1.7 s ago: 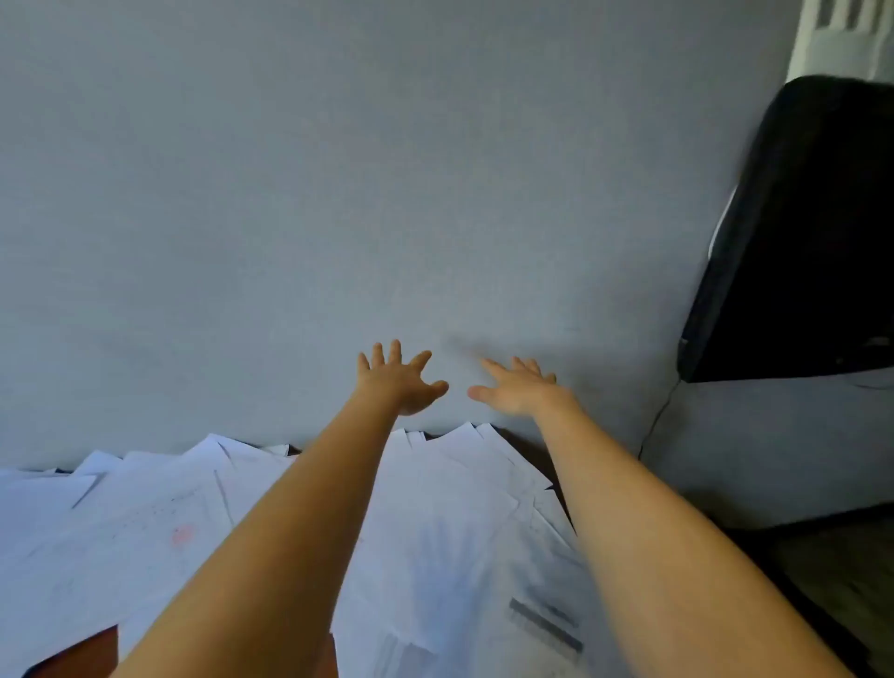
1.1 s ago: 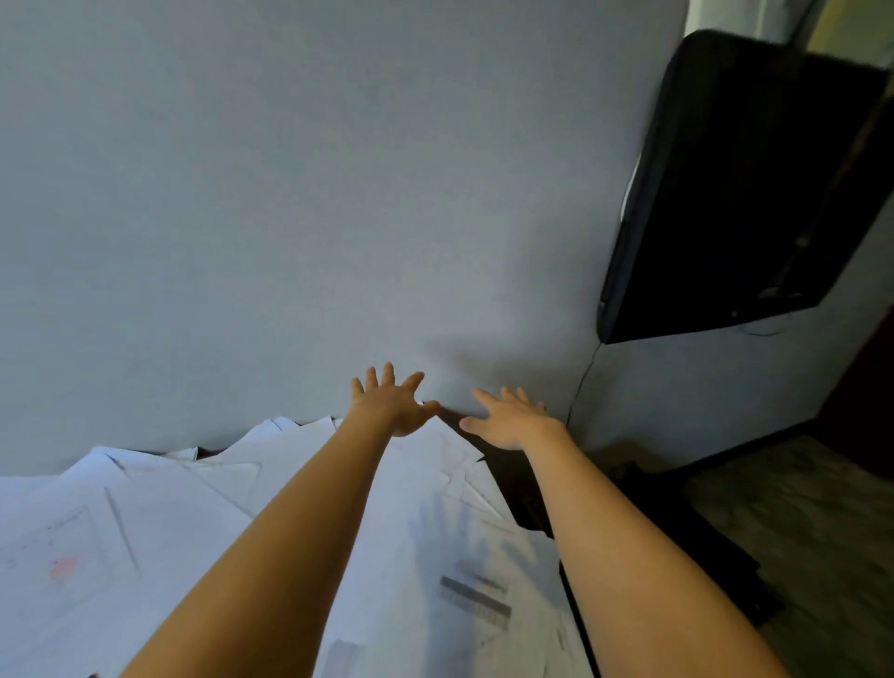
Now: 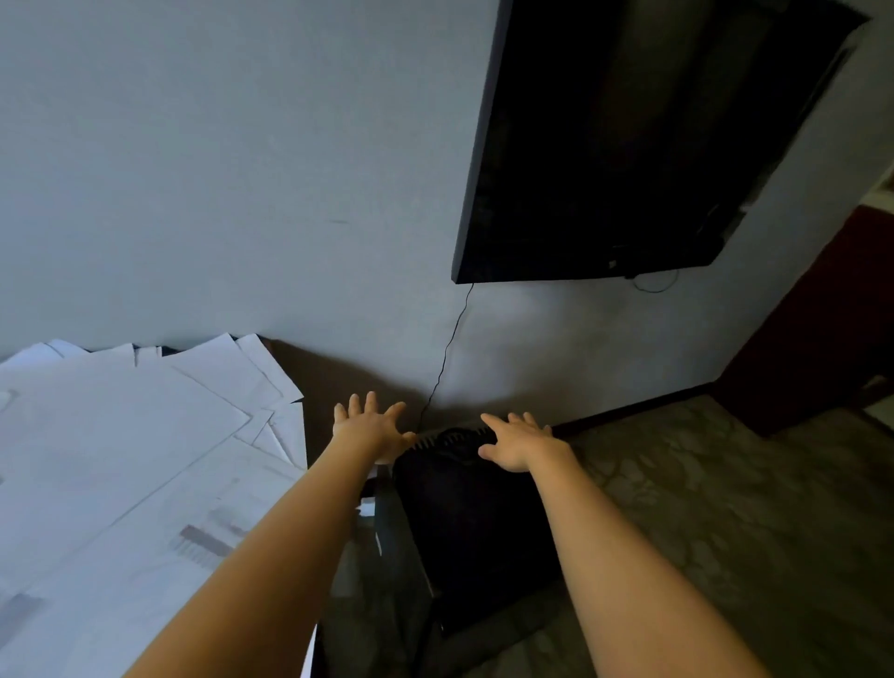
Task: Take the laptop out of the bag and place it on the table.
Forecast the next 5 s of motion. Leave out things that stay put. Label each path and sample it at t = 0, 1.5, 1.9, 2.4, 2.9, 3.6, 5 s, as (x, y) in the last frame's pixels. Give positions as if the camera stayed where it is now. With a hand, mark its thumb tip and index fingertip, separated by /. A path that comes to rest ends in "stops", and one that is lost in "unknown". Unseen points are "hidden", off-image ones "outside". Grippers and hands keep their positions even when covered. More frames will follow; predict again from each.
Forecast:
black laptop bag: (478, 520) (483, 522) (484, 515) (502, 478) (523, 497) (528, 498) (511, 497)
left hand: (413, 431)/(400, 396) (397, 472)/(391, 472) (401, 476)/(394, 473) (413, 456)/(413, 441) (416, 475)/(415, 467) (460, 457)/(463, 453) (492, 463)/(496, 439)
right hand: (481, 445)/(484, 409) (432, 447)/(426, 445) (437, 436)/(434, 440) (465, 420)/(459, 423) (479, 459)/(475, 453) (450, 470)/(446, 466) (583, 433)/(578, 436)

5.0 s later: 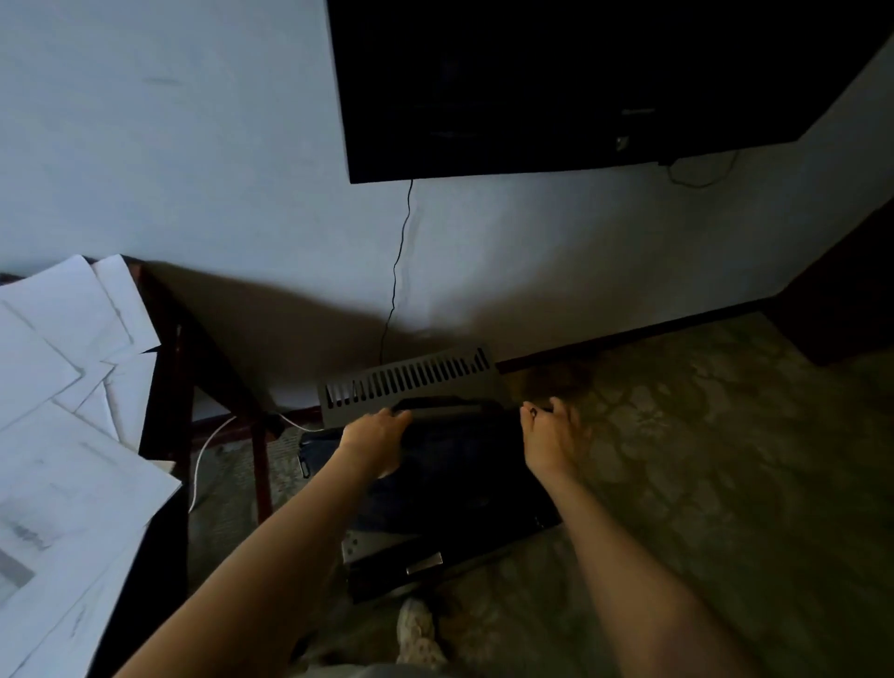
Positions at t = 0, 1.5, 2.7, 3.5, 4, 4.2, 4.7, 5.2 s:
black laptop bag: (440, 468) (444, 460) (457, 471) (447, 468) (446, 460) (446, 461) (438, 461) (431, 441)
silver HP laptop: hidden (419, 422) (419, 422) (421, 424) (439, 430) (444, 419) (440, 378) (429, 332)
left hand: (394, 444)/(411, 406) (402, 476)/(415, 444) (432, 475)/(454, 460) (397, 459)/(383, 454) (361, 466)/(350, 459) (369, 473)/(362, 467) (364, 449)/(357, 438) (345, 408)/(348, 376)
right hand: (528, 408)/(528, 406) (453, 437)/(457, 396) (551, 421)/(543, 425) (428, 431)/(429, 420) (435, 433)/(423, 421) (434, 419)/(425, 411) (429, 367)/(428, 364) (430, 306)/(427, 296)

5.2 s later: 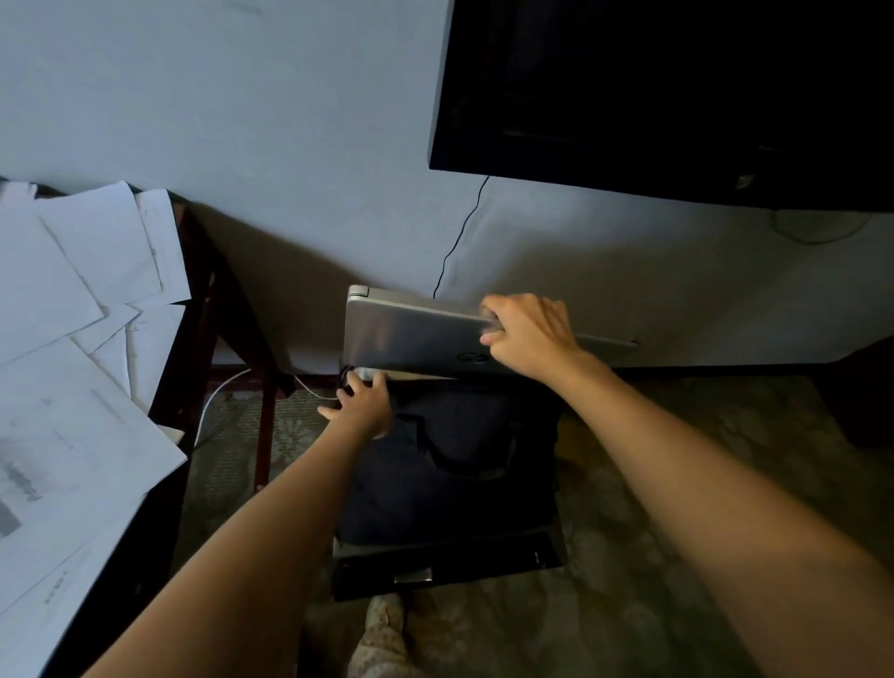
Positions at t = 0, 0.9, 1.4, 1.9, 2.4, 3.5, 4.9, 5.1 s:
silver HP laptop: (472, 344) (452, 317) (374, 281) (233, 280) outside outside outside outside
left hand: (369, 408)/(378, 372) (369, 331)/(328, 311) (327, 309)/(256, 331) (148, 313)/outside outside outside outside outside
right hand: (489, 328)/(486, 315) (461, 288)/(461, 279) (357, 208)/(381, 209) (179, 167)/(207, 156) outside outside outside outside

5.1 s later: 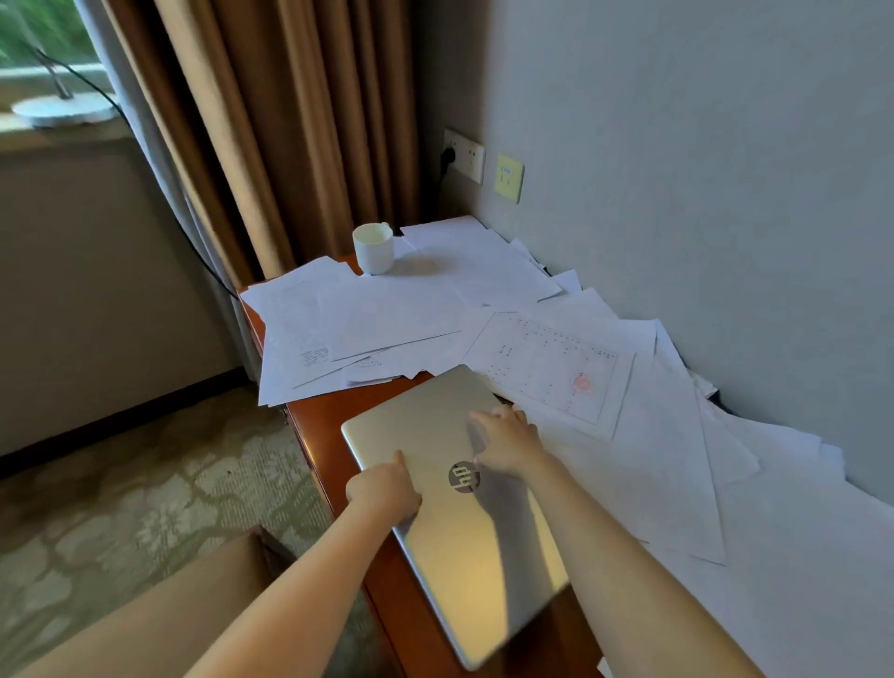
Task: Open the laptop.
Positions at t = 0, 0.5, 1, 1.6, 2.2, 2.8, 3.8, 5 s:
silver HP laptop: (468, 489) (468, 482) (467, 480) (483, 483) (477, 481) (488, 469) (475, 467) (442, 477)
left hand: (418, 488)/(400, 437) (518, 420)/(511, 387) (524, 408)/(535, 399) (473, 413)/(479, 388) (437, 389)/(421, 389) (450, 375)/(434, 378) (416, 398)/(409, 398) (394, 389)/(418, 377)
right hand: (479, 454)/(470, 408) (513, 463)/(530, 427) (528, 432)/(541, 425) (535, 487)/(576, 482) (554, 539)/(570, 565) (573, 524)/(573, 542) (553, 526)/(580, 539) (388, 493)/(417, 481)

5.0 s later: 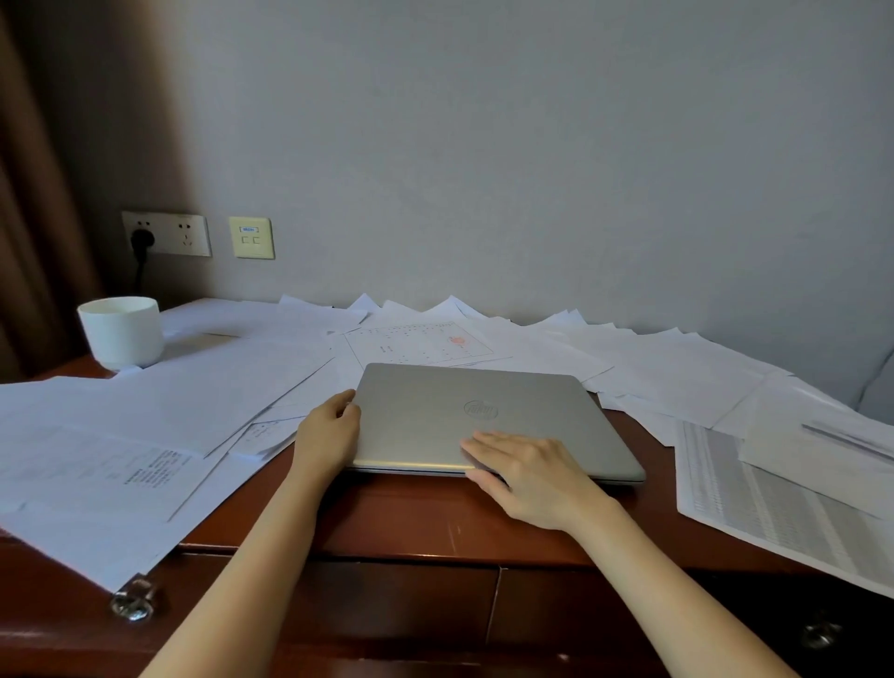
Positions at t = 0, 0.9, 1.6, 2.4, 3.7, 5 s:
silver HP laptop: (486, 417) (486, 416) (484, 379) (476, 373) (471, 374) (472, 380)
left hand: (348, 402)/(356, 385) (375, 431)/(360, 421) (359, 416)/(354, 398) (348, 410)/(353, 401) (356, 389)/(359, 386) (363, 337)/(365, 351)
right hand: (466, 465)/(463, 450) (483, 416)/(458, 419) (517, 269)/(482, 273) (442, 270)/(467, 225) (429, 244)/(450, 228) (579, 357)/(565, 372)

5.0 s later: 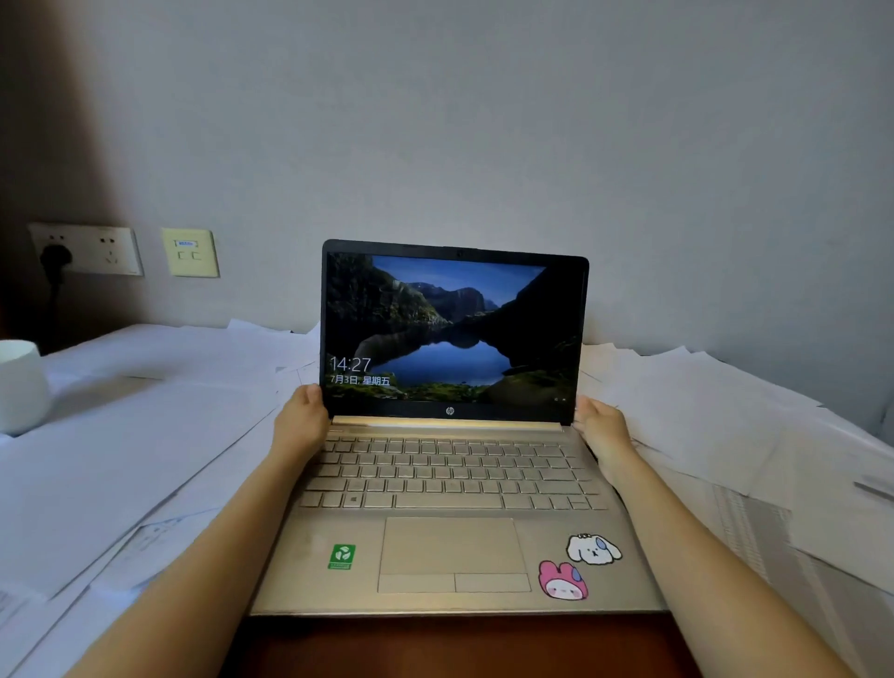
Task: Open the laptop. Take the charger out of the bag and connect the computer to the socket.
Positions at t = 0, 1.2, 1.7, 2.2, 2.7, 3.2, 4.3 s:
left hand: (310, 385)/(316, 399) (311, 398)/(318, 408) (374, 430)/(359, 399) (490, 438)/(476, 397) (616, 379)/(594, 353) (850, 367)/(786, 339) outside
right hand: (580, 400)/(563, 415) (583, 402)/(574, 425) (546, 434)/(546, 407) (573, 417)/(563, 404) (668, 393)/(676, 377) outside outside

